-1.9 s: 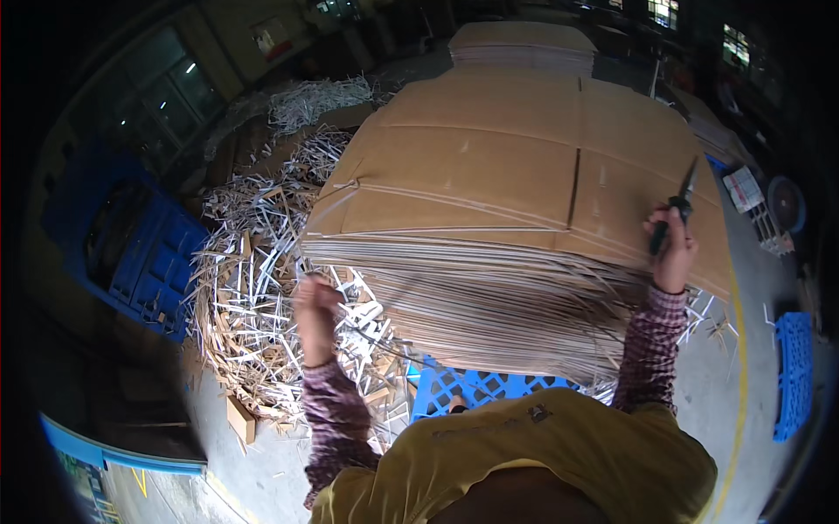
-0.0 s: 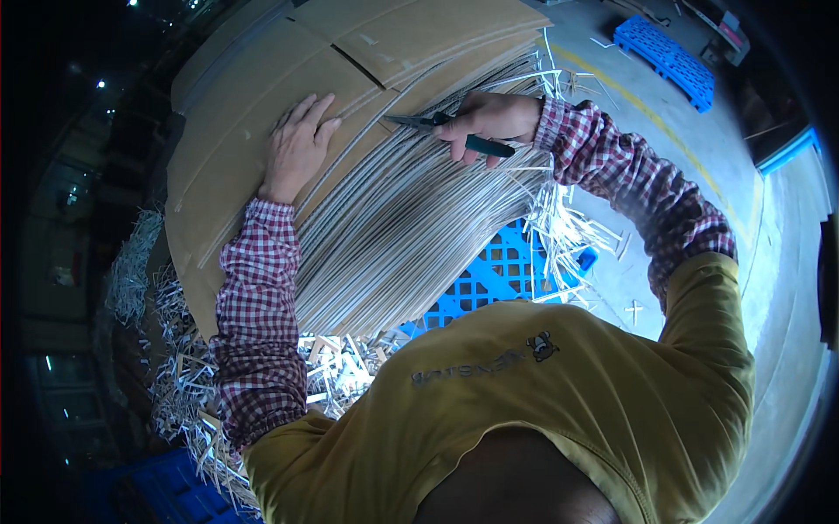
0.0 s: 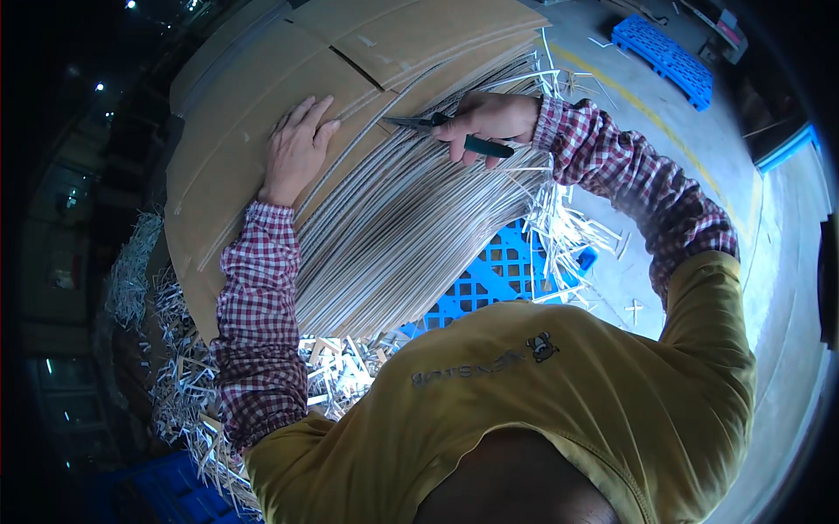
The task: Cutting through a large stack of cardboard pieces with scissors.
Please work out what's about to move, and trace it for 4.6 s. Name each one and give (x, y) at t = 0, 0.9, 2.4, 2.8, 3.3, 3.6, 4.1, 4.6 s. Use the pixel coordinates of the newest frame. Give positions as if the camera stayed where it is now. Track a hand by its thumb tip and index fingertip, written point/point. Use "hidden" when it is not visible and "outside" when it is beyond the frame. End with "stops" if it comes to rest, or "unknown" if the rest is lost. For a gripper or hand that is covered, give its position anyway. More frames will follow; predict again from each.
green-handled scissors: (443, 126) (461, 175) (441, 160) (431, 150) (462, 170) (439, 140) (427, 153) (526, 258)
left hand: (333, 123)/(328, 97) (356, 147)/(353, 113) (351, 149)/(348, 101) (356, 144)/(351, 100) (355, 141)/(348, 97) unknown
right hand: (432, 134)/(457, 155) (457, 190)/(466, 207) (444, 177)/(447, 195) (429, 176)/(446, 180) (471, 198)/(486, 210) (442, 165)/(456, 162) (435, 183)/(448, 177) (529, 272)/(537, 281)

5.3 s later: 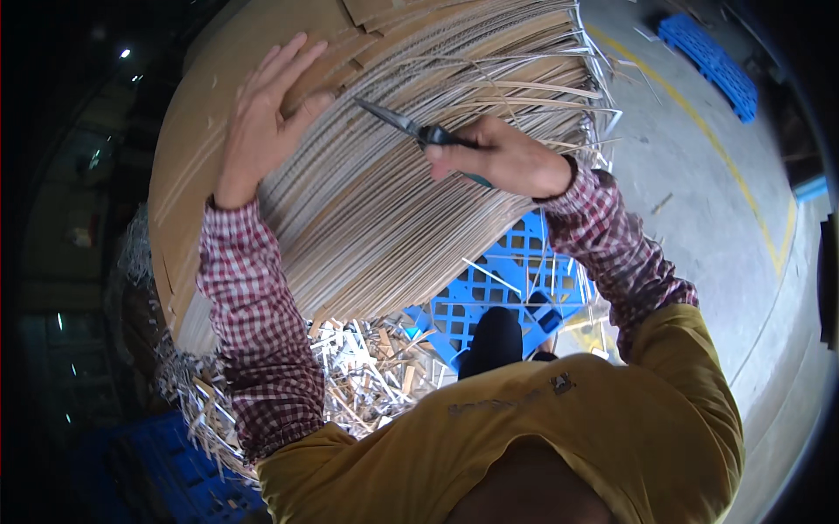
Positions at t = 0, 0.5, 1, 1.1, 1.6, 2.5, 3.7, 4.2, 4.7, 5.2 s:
green-handled scissors: (427, 135) (449, 227) (422, 126) (407, 108) (512, 328) (452, 247) (473, 354) (409, 144) (485, 353) (419, 160)
left hand: (331, 95)/(326, 48) (285, 65)/(272, 44) (269, 62)/(259, 44) (280, 58)/(271, 42) (269, 55)/(269, 45) (206, 138)/(200, 134) (217, 141)/(211, 130) (220, 139)/(212, 131) unknown
right hand: (429, 157)/(442, 173) (456, 246)/(463, 254) (432, 160)/(446, 171) (404, 123)/(414, 143) (513, 338)/(521, 336) (463, 260)/(464, 266) (485, 354)/(487, 358) (410, 140)/(417, 176) (504, 363)/(502, 366) (418, 179)/(427, 194)

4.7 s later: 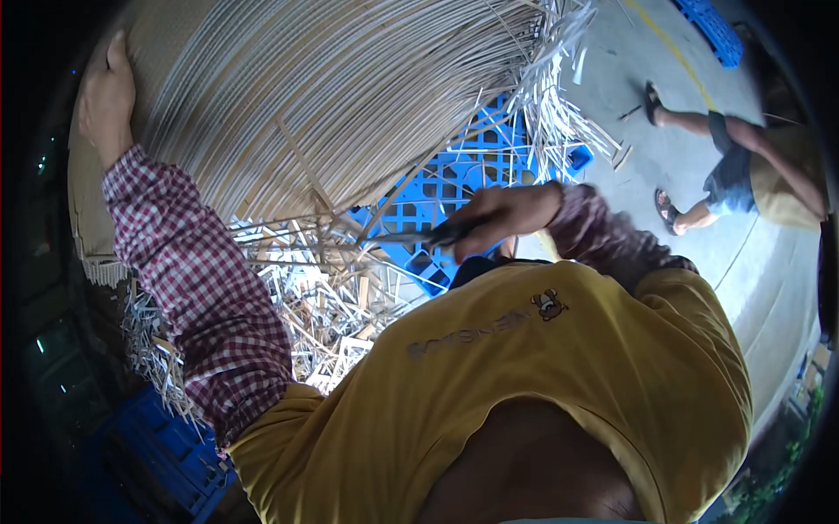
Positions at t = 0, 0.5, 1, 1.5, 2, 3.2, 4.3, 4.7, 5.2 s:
green-handled scissors: (443, 234) (349, 0) (362, 61) outside (440, 193) outside outside outside (467, 163)
right hand: (468, 244)/(465, 252) (346, 13)/(361, 41) (369, 86)/(384, 107) (341, 12)/(355, 37) (444, 206)/(440, 204) outside/(346, 24) outside/(353, 25) outside/(351, 25) (491, 176)/(482, 189)

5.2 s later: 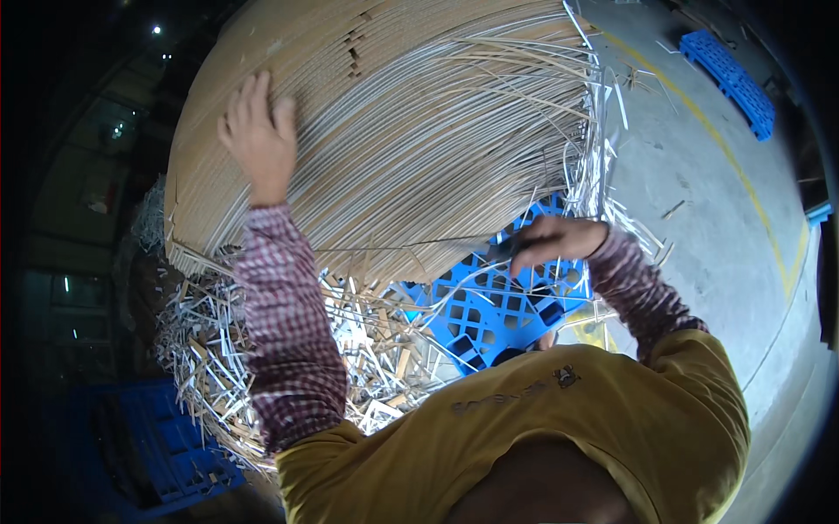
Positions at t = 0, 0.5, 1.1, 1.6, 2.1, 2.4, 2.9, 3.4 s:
green-handled scissors: (502, 249) (418, 95) (439, 96) (422, 97) (404, 93) (489, 255) (470, 252) (415, 104)
left hand: (279, 90)/(260, 70) (297, 85)/(268, 63) (324, 95)/(277, 61) stops
right hand: (519, 261)/(513, 272) (411, 113)/(429, 134) (438, 106)/(444, 127) (410, 96)/(430, 126) (402, 117)/(419, 133) (499, 261)/(492, 269) (462, 246)/(469, 254) (406, 118)/(420, 141)

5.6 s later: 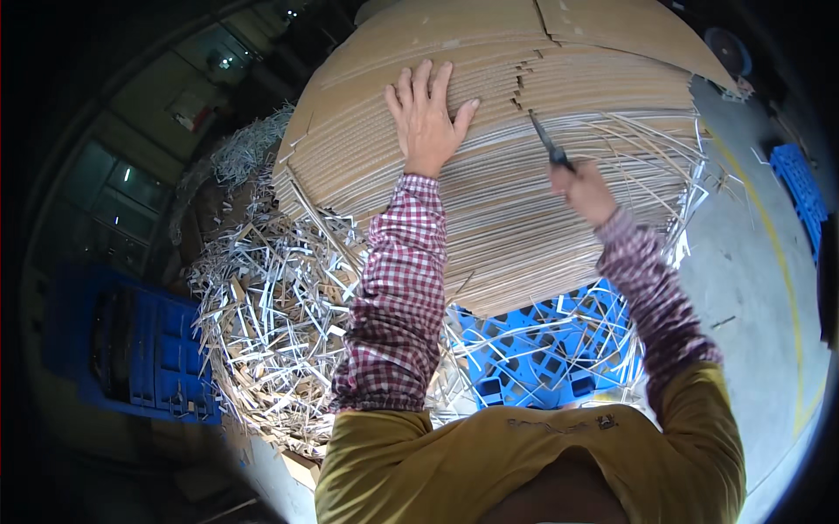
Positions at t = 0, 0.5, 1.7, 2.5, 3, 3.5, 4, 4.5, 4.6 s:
green-handled scissors: (557, 156) (609, 317) (580, 188) (567, 141) (563, 138) (549, 152) (552, 149) (610, 241) (598, 196)
left hand: (474, 102)/(445, 68) (454, 95)/(427, 63) (477, 120)/(454, 70) (478, 111)/(462, 67) (479, 109)/(461, 65) (483, 119)/(464, 70) (484, 113)/(465, 65) (483, 116)/(464, 69) (478, 115)/(459, 69)
right hand: (552, 180)/(556, 194) (617, 328)/(604, 334) (584, 202)/(577, 216) (563, 139)/(563, 169) (557, 133)/(560, 165) (541, 164)/(543, 183) (549, 153)/(540, 169) (609, 258)/(593, 267) (595, 209)/(584, 222)

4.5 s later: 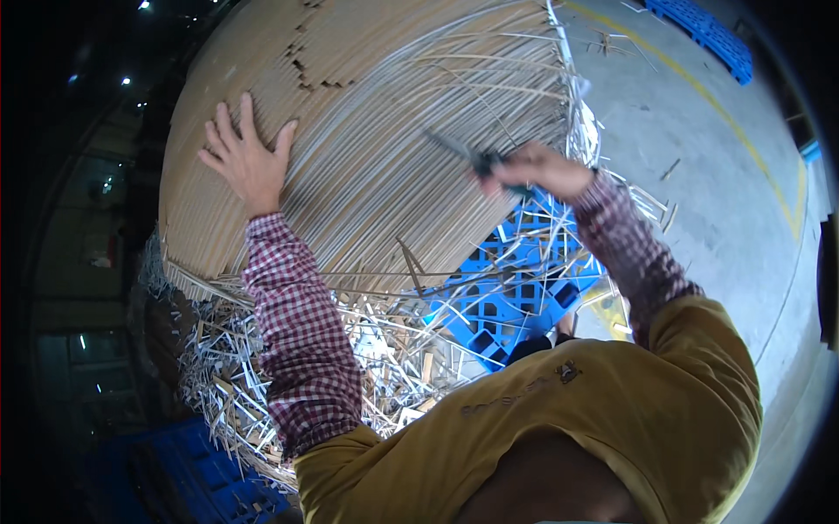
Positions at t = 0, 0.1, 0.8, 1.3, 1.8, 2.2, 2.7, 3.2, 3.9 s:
green-handled scissors: (485, 162) (449, 125) (476, 254) (425, 100) (421, 109) (472, 152) (415, 95) (461, 146) (519, 267)
right hand: (490, 181)/(483, 197) (449, 140)/(451, 157) (474, 249)/(464, 241) (418, 108)/(429, 128) (417, 131)/(427, 149) (480, 168)/(482, 182) (408, 101)/(421, 124) (464, 165)/(475, 178) (518, 274)/(521, 278)

